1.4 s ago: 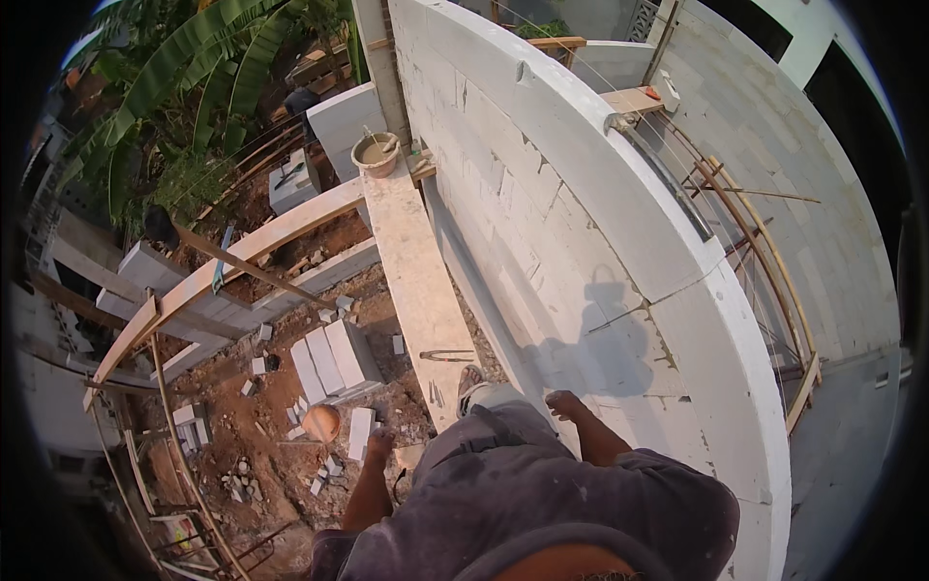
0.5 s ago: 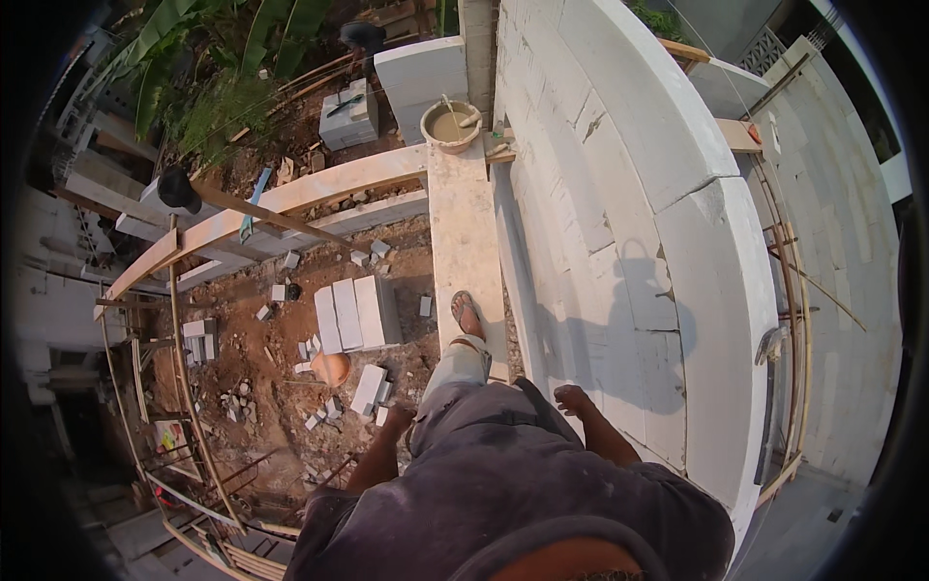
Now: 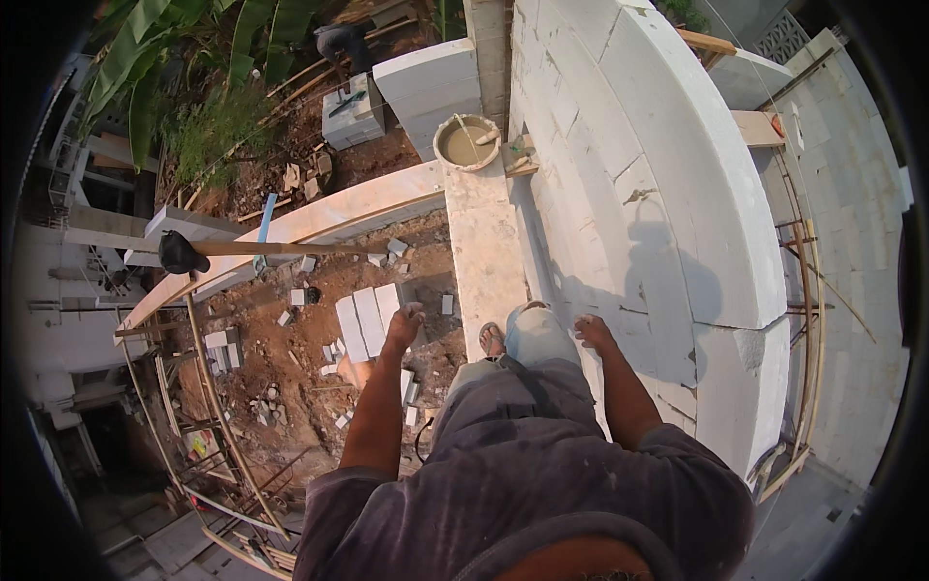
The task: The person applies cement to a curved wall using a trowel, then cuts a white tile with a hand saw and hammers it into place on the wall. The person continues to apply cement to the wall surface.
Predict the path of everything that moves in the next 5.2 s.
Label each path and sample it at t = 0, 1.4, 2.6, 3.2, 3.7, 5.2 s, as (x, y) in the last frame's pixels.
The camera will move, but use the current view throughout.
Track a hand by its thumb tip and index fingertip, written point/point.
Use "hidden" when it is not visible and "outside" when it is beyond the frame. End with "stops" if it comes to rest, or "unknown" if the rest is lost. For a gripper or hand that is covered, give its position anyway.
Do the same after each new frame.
pointed cement trowel: (518, 150) (529, 162) (704, 84) (732, 128) (793, 220) (761, 149)
left hand: (422, 317)/(420, 309) (450, 213)/(437, 201) (451, 157)/(451, 160) (525, 135)/(525, 138) (496, 142)/(496, 148) (512, 142)/(511, 147)
right hand: (575, 323)/(575, 322) (516, 179)/(522, 176) (680, 180)/(721, 168) (690, 230)/(734, 223) (730, 333)/(765, 344) (725, 257)/(760, 257)

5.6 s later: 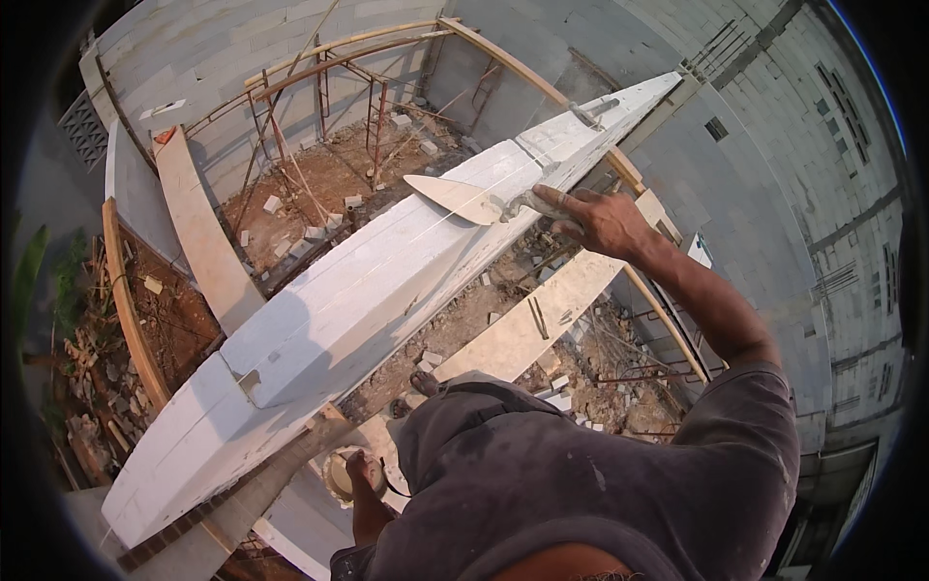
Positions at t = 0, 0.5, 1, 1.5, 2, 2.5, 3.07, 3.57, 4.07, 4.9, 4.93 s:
pointed cement trowel: (483, 205) (483, 182) (552, 144) (535, 146) (516, 146) (558, 128) (542, 127) (599, 131) (559, 155) (520, 160) (551, 157)
left hand: (360, 449)/(362, 449) (358, 442)/(359, 440) (359, 458)/(361, 457) (360, 456)/(361, 454) (366, 463)/(365, 461) (355, 459)/(353, 455) (354, 459)/(356, 456) (358, 470)/(359, 469) (334, 441)/(335, 440) (346, 469)/(346, 466) (344, 468)/(343, 465)
right hand: (560, 228)/(542, 190) (567, 186)/(559, 151) (595, 165)/(607, 149) (577, 168)/(588, 149) (583, 168)/(595, 153) (599, 157)/(612, 144) (584, 148)/(598, 138) (609, 147)/(623, 143) (588, 186)/(604, 175) (579, 181)/(593, 162) (585, 180)/(599, 164)

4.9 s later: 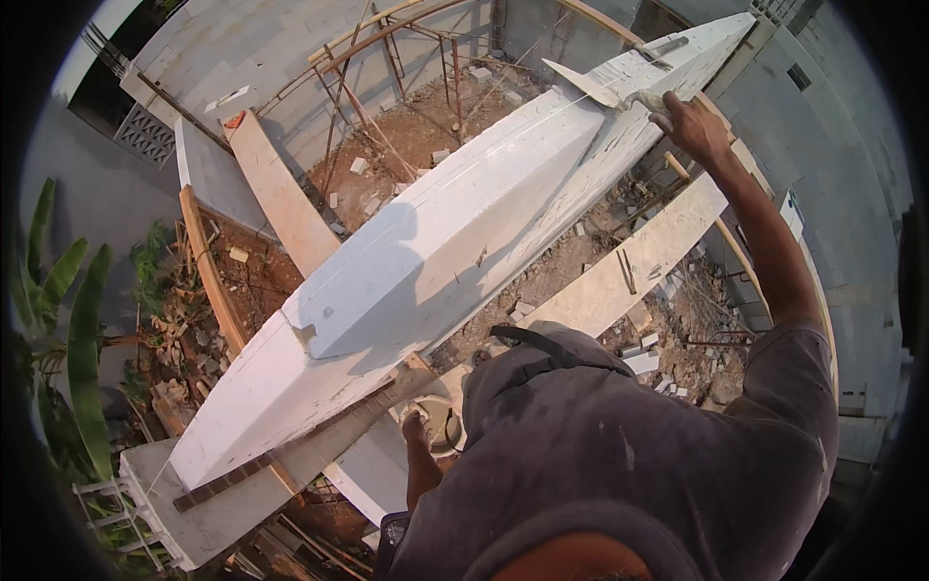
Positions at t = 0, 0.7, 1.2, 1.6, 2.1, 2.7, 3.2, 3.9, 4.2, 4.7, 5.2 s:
pointed cement trowel: (607, 94) (665, 79) (587, 117) (636, 90) (602, 110) (589, 130) (595, 67) (625, 56) (625, 56) (651, 60) (643, 81)
left hand: (415, 415)/(415, 412) (417, 402)/(418, 401) (427, 404)/(428, 402) (427, 415)/(429, 413) (422, 404)/(424, 402) (420, 398)/(423, 399) (404, 389)/(407, 391) (423, 409)/(425, 407) (420, 404)/(423, 403) (434, 422)/(436, 419) (432, 411)/(432, 409)
right hand: (645, 117)/(660, 100) (689, 103)/(703, 96) (654, 130)/(669, 114) (670, 123)/(682, 108) (669, 137)/(679, 120) (652, 143)/(659, 120) (650, 95)/(662, 81) (659, 76)/(672, 68) (656, 68)/(669, 59) (676, 75)/(693, 71) (666, 99)/(679, 86)

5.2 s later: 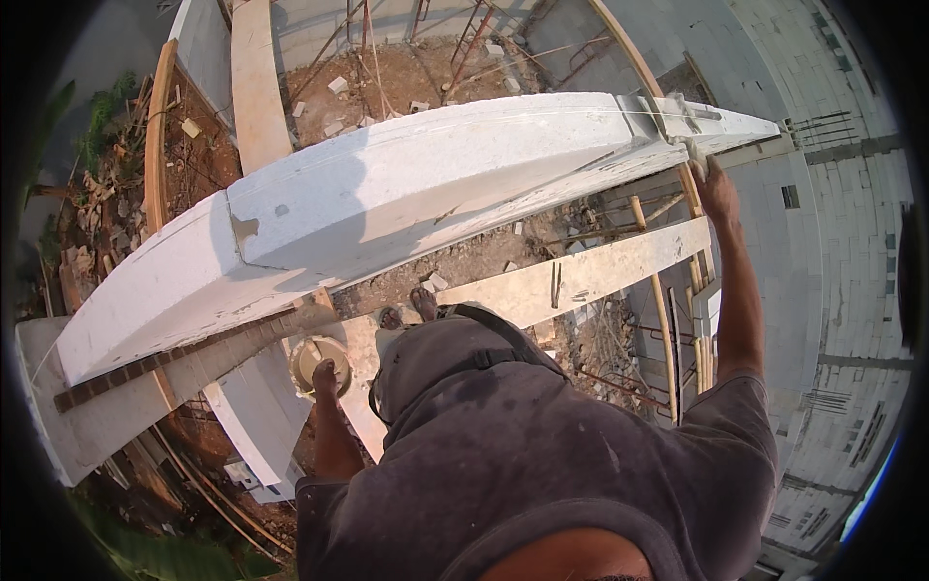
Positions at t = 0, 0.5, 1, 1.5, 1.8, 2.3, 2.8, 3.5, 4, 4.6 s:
pointed cement trowel: (674, 134) (683, 120) (654, 104) (692, 140) (659, 138) (704, 163) (637, 127) (693, 159) (574, 301) (638, 260)
left hand: (330, 359)/(330, 356) (322, 356)/(323, 353) (321, 354)/(323, 352) (316, 360)/(318, 358) (307, 344)/(306, 343) (299, 325)/(297, 323) (307, 330)/(307, 328) (307, 333)/(308, 333) (421, 281)/(416, 271) (689, 120)/(685, 103)
right hand: (687, 159)/(702, 155) (694, 155)/(706, 147) (687, 149)/(702, 146) (689, 170)/(704, 174) (673, 181)/(689, 179) (706, 184)/(719, 188) (675, 181)/(689, 176) (711, 206)/(721, 207) (583, 320)/(567, 336) (635, 289)/(628, 293)

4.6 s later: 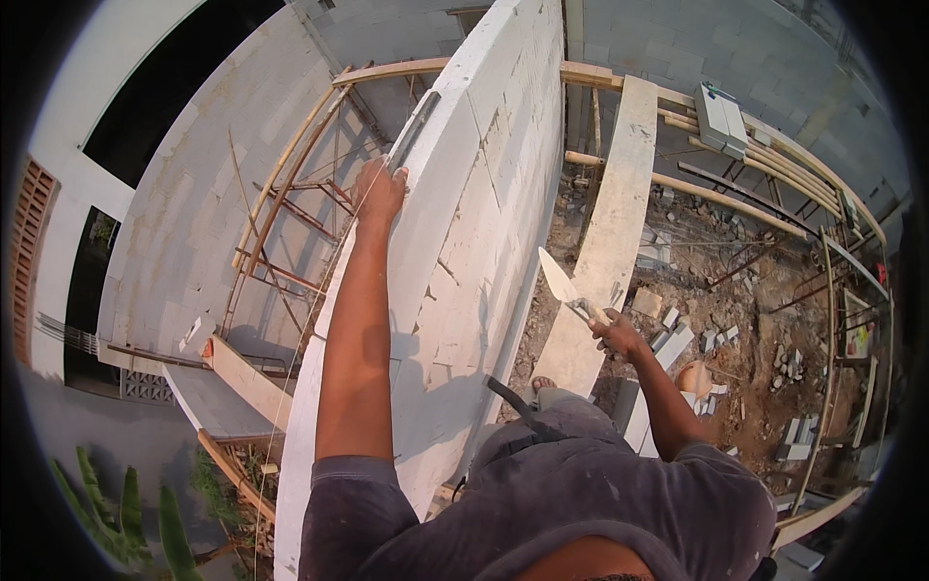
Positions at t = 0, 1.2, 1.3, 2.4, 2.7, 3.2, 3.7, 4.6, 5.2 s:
pointed cement trowel: (569, 290) (481, 53) (453, 95) (466, 71) (457, 73) (445, 73) (441, 73) (457, 40) (466, 71)
metal hammer with dark handle: (411, 134) (480, 392) (495, 423) (510, 425) (517, 433) (522, 434) (519, 432) (514, 424) (511, 425)
left hand: (405, 174)/(387, 164) (490, 433)/(483, 440) (504, 451)/(500, 459) (522, 452)/(519, 462) (526, 452)/(524, 462) (532, 455)/(530, 466) (532, 452)/(531, 463) (529, 445)/(528, 457) (519, 444)/(517, 457)
right hand: (590, 324)/(598, 322) (503, 62)/(499, 56) (498, 76)/(487, 71) (500, 72)/(489, 64) (488, 67)/(477, 59) (475, 70)/(466, 64) (472, 64)/(463, 53) (476, 67)/(468, 58) (497, 58)/(489, 41)

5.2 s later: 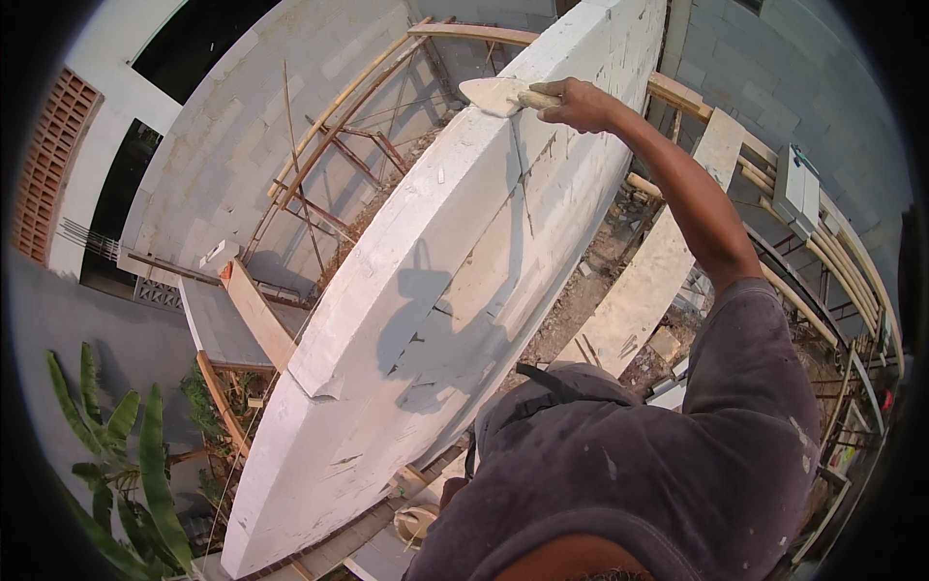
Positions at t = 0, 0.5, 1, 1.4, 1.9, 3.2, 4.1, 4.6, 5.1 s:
pointed cement trowel: (508, 96) (534, 67) (529, 48) (483, 101) (488, 97) (461, 84) (526, 61) (549, 56) (486, 88)
right hand: (553, 89)/(548, 60) (558, 99)/(555, 72) (543, 92)/(542, 70) (526, 110)/(520, 82) (521, 103)/(516, 77) (495, 118)/(491, 96) (540, 108)/(540, 81) (549, 110)/(547, 81) (528, 109)/(524, 90)

